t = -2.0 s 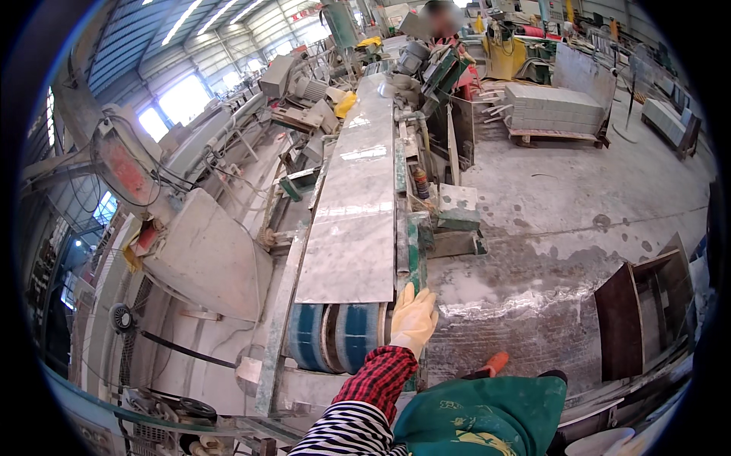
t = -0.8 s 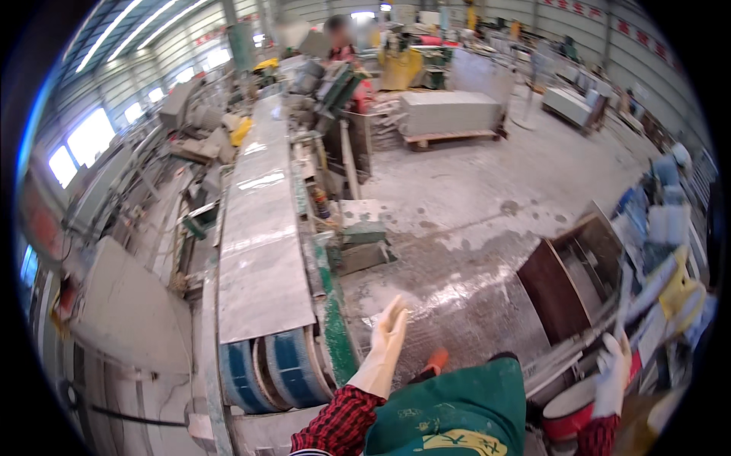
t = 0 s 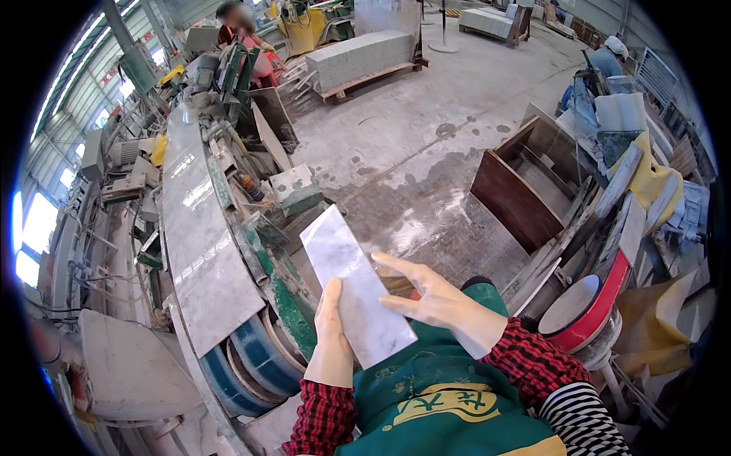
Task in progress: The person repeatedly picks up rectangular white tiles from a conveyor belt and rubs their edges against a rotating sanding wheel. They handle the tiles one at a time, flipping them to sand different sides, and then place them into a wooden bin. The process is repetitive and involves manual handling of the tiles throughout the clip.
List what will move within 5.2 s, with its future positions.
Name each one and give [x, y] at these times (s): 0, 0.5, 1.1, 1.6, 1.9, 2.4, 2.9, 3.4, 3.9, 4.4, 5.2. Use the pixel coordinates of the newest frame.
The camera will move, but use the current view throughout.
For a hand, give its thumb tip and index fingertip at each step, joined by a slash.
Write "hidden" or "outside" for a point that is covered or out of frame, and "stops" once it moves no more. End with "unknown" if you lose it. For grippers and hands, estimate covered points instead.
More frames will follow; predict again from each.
white marble tile: [356, 285] [384, 292] [380, 279] [379, 281] [382, 261] [279, 330] [234, 342] [237, 338] [237, 336] [236, 332] [229, 330]
left hand: [336, 281]/[352, 273] [366, 282]/[381, 276] [368, 276]/[370, 257] [344, 248]/[329, 231] [381, 321]/[376, 284] [261, 337]/[267, 323] [227, 353]/[229, 344] [231, 342]/[229, 337] [230, 339]/[228, 335] [231, 337]/[233, 335] [224, 337]/[230, 333]
right hand: [382, 303]/[375, 255] [389, 220]/[400, 193] [402, 291]/[395, 271] [405, 290]/[394, 274] [401, 266]/[393, 253] [385, 265]/[368, 257] [513, 221]/[504, 218] [541, 225]/[534, 221] [548, 228]/[542, 223] [551, 233]/[544, 229] [567, 244]/[561, 240]

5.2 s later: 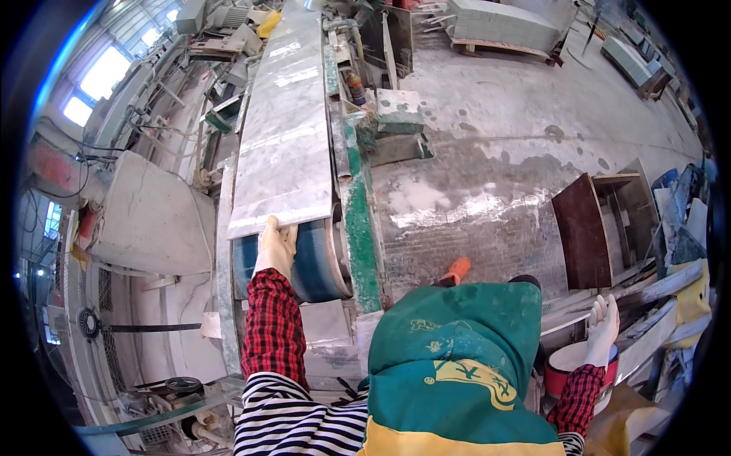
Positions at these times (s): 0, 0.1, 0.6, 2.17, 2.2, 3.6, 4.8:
white marble tile: hidden hidden hidden [631, 358] [632, 355] [304, 237] [274, 236]
left hand: [272, 218]/[279, 217] [273, 219]/[283, 226] [279, 223]/[274, 232] [371, 208]/[373, 199] [371, 209]/[370, 198] [258, 255]/[279, 242] [270, 237]/[277, 228]
right hand: [616, 302]/[612, 295] [616, 303]/[612, 296] [622, 313]/[618, 305] [602, 364]/[622, 366] [603, 365]/[624, 367] [630, 303]/[639, 303] [614, 351]/[627, 346]

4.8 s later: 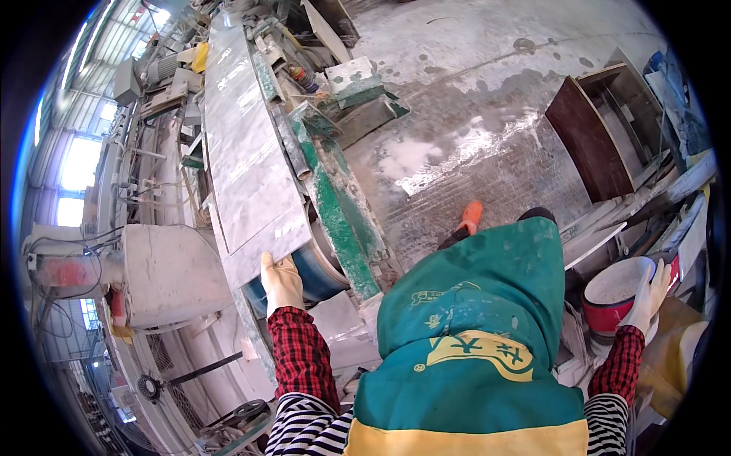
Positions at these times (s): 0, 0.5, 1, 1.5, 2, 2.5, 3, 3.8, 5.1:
left hand: [264, 253]/[268, 242] [266, 249]/[277, 254] [271, 268]/[266, 250] [360, 193]/[354, 176] [360, 196]/[354, 188] [359, 196]/[350, 189] [354, 197]/[352, 190] stops
right hand: [653, 268]/[665, 260] [649, 270]/[662, 262] [641, 273]/[656, 267] [638, 283]/[652, 281] [635, 286]/[647, 284] [673, 265]/[683, 268] [671, 268]/[679, 269] [667, 274]/[677, 273] [657, 285]/[668, 285]

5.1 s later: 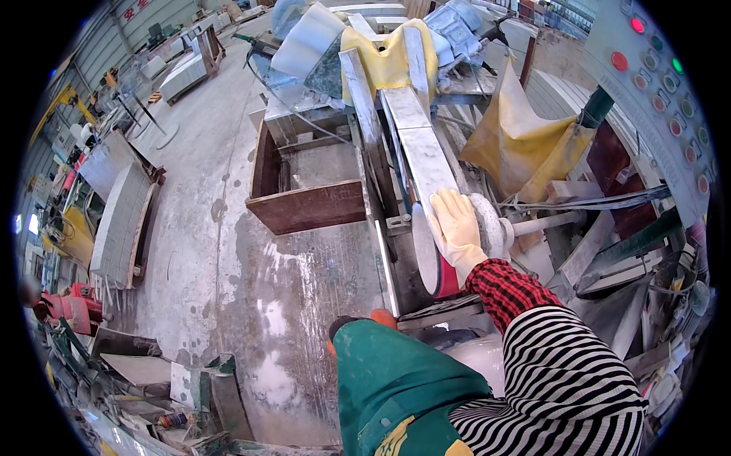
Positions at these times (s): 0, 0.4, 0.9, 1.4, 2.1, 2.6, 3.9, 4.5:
white marble tile: [431, 169] [432, 174] [432, 176] [432, 181] [433, 189] [435, 193] [350, 251] outside
left hand: outside outside outside outside outside outside [268, 419]/[260, 405] outside
right hand: [433, 216]/[438, 199] [419, 188]/[427, 173] [419, 198]/[424, 170] [421, 203]/[425, 176] [425, 212]/[428, 183] [426, 218]/[430, 187] [375, 283]/[340, 250] outside

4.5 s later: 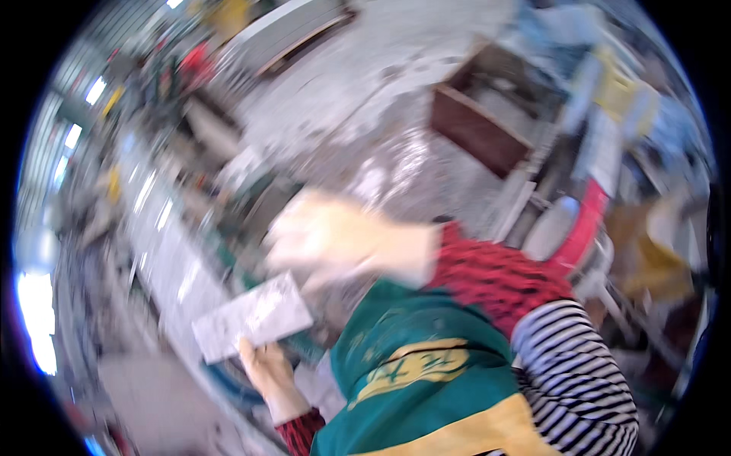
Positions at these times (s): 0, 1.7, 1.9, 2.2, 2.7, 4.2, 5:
white marble tile: [251, 317] [221, 340] hidden hidden hidden hidden hidden
white marble tile: [603, 141] [603, 141] [603, 141] [603, 141] [603, 141] [594, 183] [605, 172]
left hand: [243, 339]/[251, 322] [225, 359]/[224, 348] [233, 318]/[220, 307] [273, 277]/[257, 265] [275, 280]/[262, 271] [271, 277]/[265, 269] [266, 282]/[251, 274]
right hand: [320, 274]/[295, 257] [592, 220]/[594, 214] [586, 219]/[592, 212] [587, 223]/[593, 218] [585, 229]/[593, 223] [576, 196]/[601, 195] [592, 184]/[601, 178]

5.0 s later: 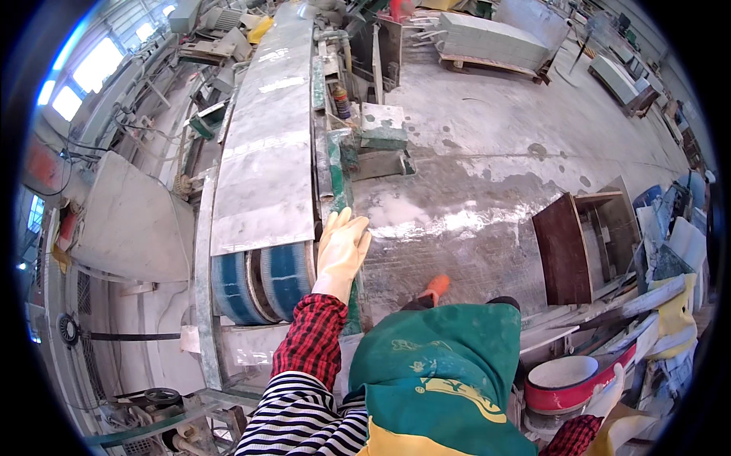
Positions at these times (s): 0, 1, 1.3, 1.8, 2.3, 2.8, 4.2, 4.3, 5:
white marble tile: [623, 367] [268, 272] [267, 266] [265, 256] [266, 255] hidden hidden hidden hidden
left hand: [357, 226]/[348, 208] [258, 284]/[258, 272] [258, 276]/[256, 266] [251, 262]/[258, 258] [252, 262]/[260, 267] [302, 239]/[303, 236] [367, 239]/[363, 227] stops
right hand: [618, 367]/[622, 369] [509, 266]/[515, 241] [576, 298]/[580, 287] [576, 335]/[577, 329] [576, 336]/[577, 329] [608, 369]/[618, 365] [596, 373]/[607, 375] stops

